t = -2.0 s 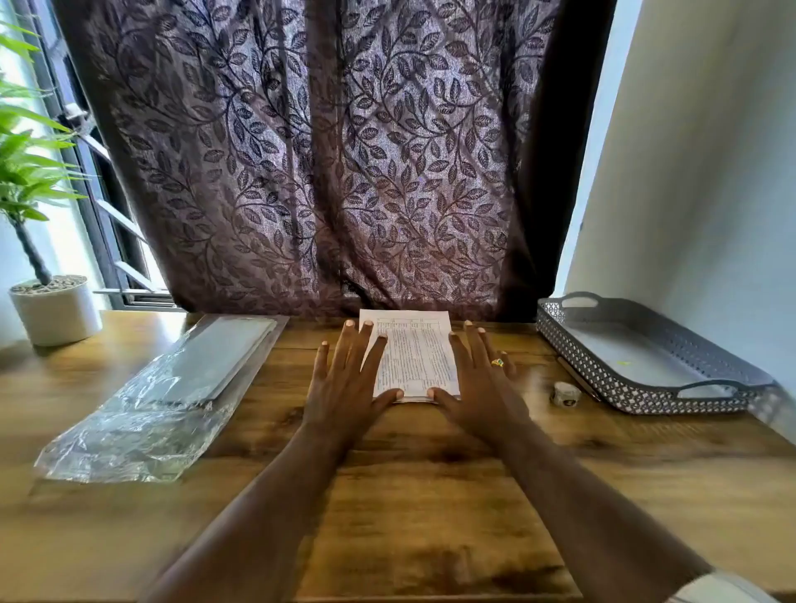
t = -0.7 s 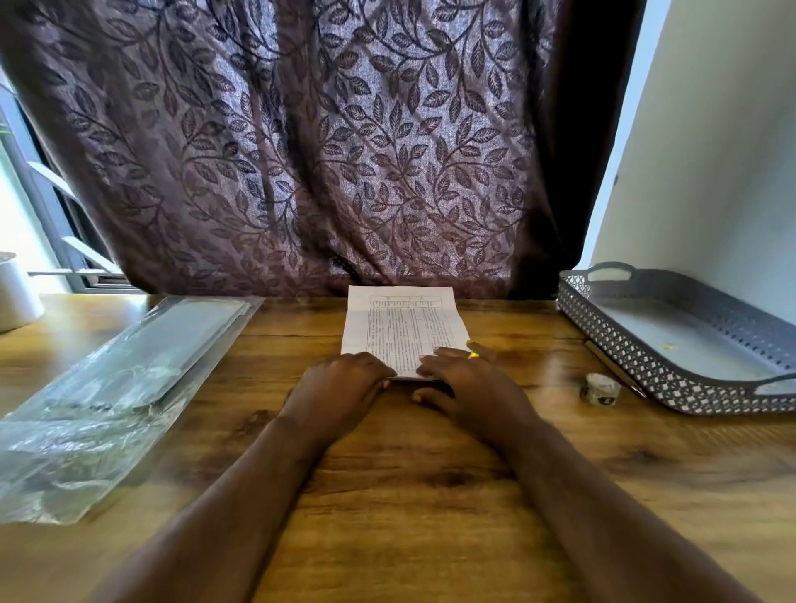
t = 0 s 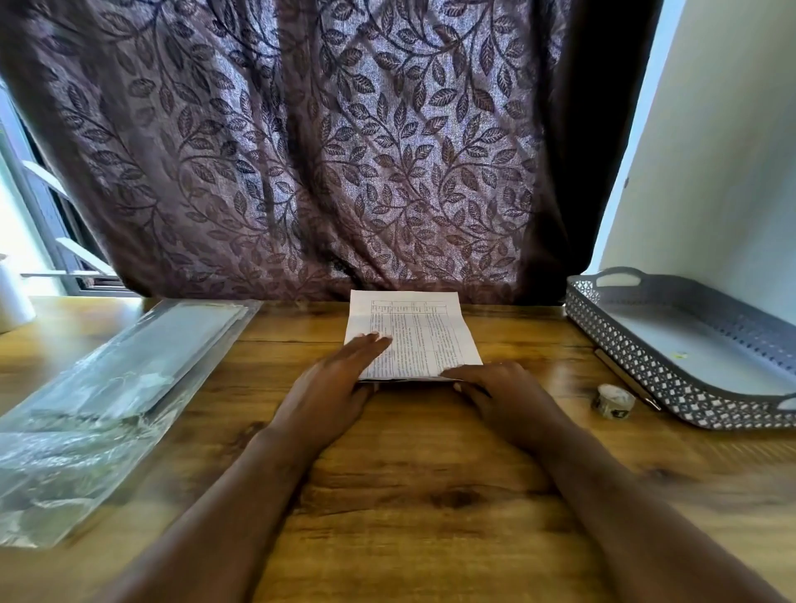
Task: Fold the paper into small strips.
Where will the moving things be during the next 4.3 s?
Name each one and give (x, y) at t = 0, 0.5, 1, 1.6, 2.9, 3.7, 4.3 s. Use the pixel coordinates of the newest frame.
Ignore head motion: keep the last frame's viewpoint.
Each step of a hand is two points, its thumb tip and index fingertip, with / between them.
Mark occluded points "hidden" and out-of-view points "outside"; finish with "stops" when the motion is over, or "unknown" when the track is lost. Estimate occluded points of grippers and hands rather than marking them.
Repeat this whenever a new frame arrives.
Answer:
white paper sheet printed with a table: (410, 336) (415, 345) (416, 384) (424, 442) (426, 448) (422, 407) (424, 424)
left hand: (372, 380)/(388, 332) (365, 392)/(386, 366) (352, 447)/(385, 407) (371, 575)/(376, 431) (351, 349)/(347, 338) (353, 326)/(356, 319) (339, 309)/(354, 322)
right hand: (460, 384)/(441, 369) (477, 399)/(453, 380) (498, 451)/(467, 425) (505, 535)/(487, 458) (474, 344)/(480, 350) (483, 331)/(479, 316) (487, 326)/(482, 329)

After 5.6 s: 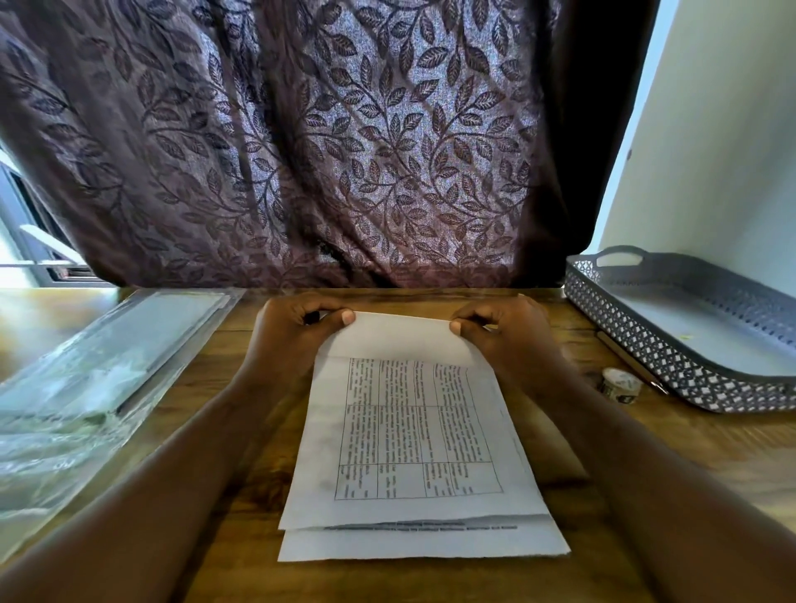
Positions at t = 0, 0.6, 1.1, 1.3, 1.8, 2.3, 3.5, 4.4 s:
white paper sheet printed with a table: (405, 416) (389, 414) (388, 423) (402, 403) (418, 397) (431, 386) (426, 397) (438, 415)
left hand: (351, 316)/(355, 310) (359, 297)/(356, 278) (388, 316)/(392, 318) (360, 309)/(364, 311) (329, 301)/(335, 308) (350, 327)/(357, 314) (330, 319)/(349, 328) (396, 345)/(399, 343)
right hand: (454, 319)/(449, 322) (450, 315)/(451, 317) (452, 313)/(450, 313) (469, 307)/(467, 308) (484, 310)/(483, 308) (496, 308)/(494, 301) (497, 323)/(480, 328) (417, 338)/(411, 340)

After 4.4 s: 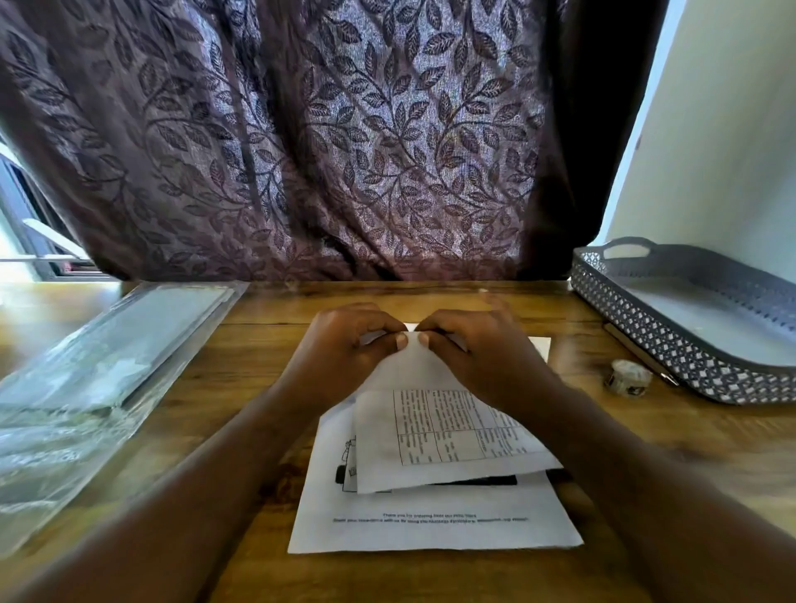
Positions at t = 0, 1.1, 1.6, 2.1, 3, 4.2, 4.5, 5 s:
white paper sheet printed with a table: (445, 408) (408, 389) (384, 396) (384, 393) (422, 373) (408, 348) (409, 357) (422, 363)
left hand: (402, 337)/(406, 336) (346, 320)/(353, 321) (416, 323)/(419, 301) (390, 317)/(392, 321) (337, 308)/(339, 313) (314, 310)/(343, 316) (348, 321)/(352, 306) (388, 318)/(390, 314)
right hand: (424, 330)/(417, 332) (474, 321)/(475, 324) (444, 319)/(442, 322) (454, 318)/(453, 322) (493, 305)/(494, 309) (500, 317)/(470, 327) (472, 329)/(470, 321) (428, 311)/(425, 303)

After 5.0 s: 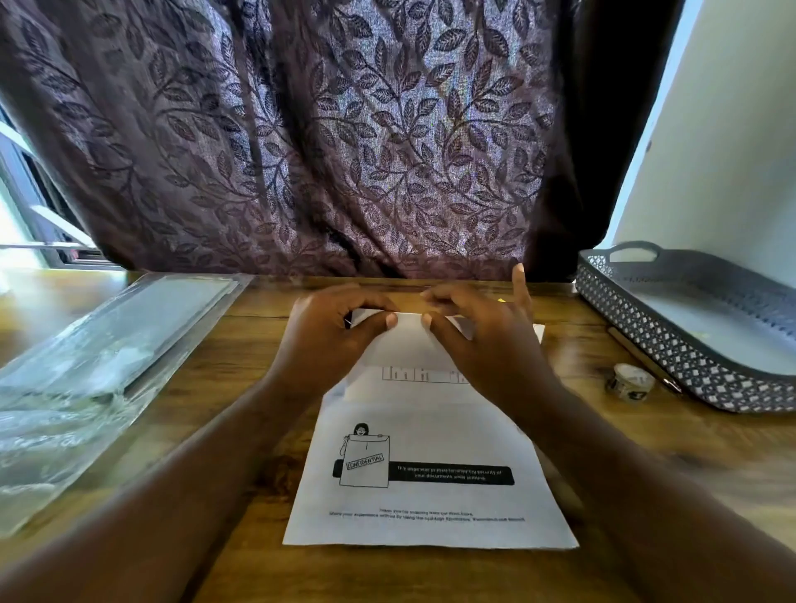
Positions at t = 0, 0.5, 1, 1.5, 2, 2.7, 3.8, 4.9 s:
white paper sheet printed with a table: (423, 359) (421, 357) (406, 350) (412, 349) (407, 357) (419, 342) (416, 295) (463, 295)
left hand: (390, 314)/(392, 310) (372, 312)/(376, 305) (351, 304)/(356, 302) (364, 305)/(362, 289) (406, 310)/(411, 320) (349, 293)/(337, 304) (319, 269)/(349, 283) (410, 312)/(402, 288)
right hand: (431, 308)/(427, 300) (463, 307)/(461, 320) (484, 312)/(490, 322) (468, 309)/(470, 312) (451, 314)/(451, 315) (484, 304)/(482, 305) (478, 307)/(468, 296) (487, 281)/(463, 279)

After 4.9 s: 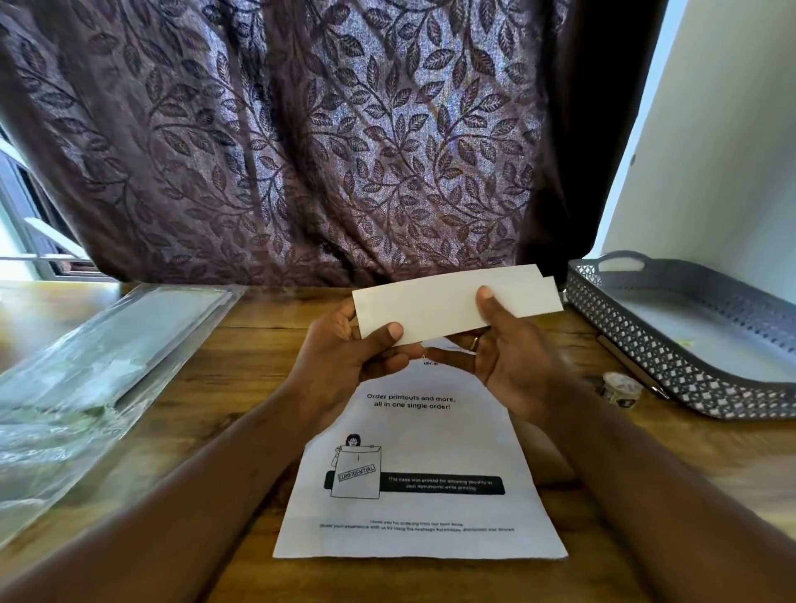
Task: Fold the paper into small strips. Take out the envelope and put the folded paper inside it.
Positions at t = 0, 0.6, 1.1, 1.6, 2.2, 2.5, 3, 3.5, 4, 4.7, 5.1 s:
white paper sheet printed with a table: (453, 306) (428, 303) (366, 297) (359, 292) (395, 295) (415, 312) (410, 368) (435, 358) stops
left hand: (401, 323)/(394, 299) (375, 318)/(371, 299) (414, 321)/(422, 308) (383, 300)/(393, 293) (329, 286)/(343, 291) (336, 306)/(342, 323) (348, 349)/(324, 347) (303, 385)/(300, 368) outside outside outside
right hand: (476, 292)/(454, 290) (499, 294)/(477, 292) (441, 313)/(421, 329) (432, 317)/(409, 323) (462, 313)/(439, 323) (484, 307)/(463, 334) (469, 364)/(501, 374) (323, 389)/(333, 390) outside outside/(25, 405) outside

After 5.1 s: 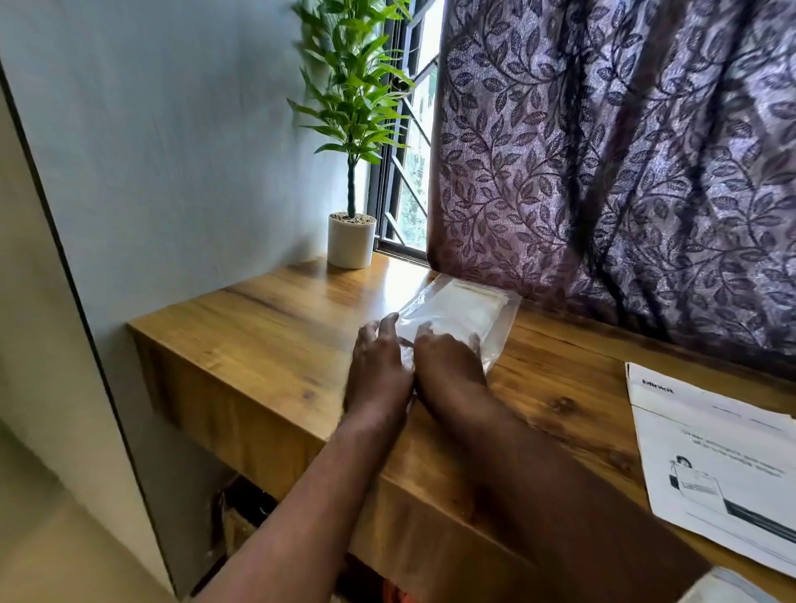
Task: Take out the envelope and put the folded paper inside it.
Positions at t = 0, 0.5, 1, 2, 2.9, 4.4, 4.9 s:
long white envelope: hidden (455, 312) (413, 312) (751, 275) (716, 500) (718, 520) (685, 523)
left hand: (408, 356)/(395, 312) (401, 354)/(391, 305) (402, 358)/(393, 315) (578, 286)/(565, 281) (704, 371)/(724, 390) (707, 387)/(709, 401) (726, 405)/(731, 423)
right hand: (424, 352)/(426, 330) (413, 350)/(419, 344) (423, 301)/(432, 311) outside (742, 393)/(743, 367) (714, 423)/(740, 402) (722, 433)/(741, 439)

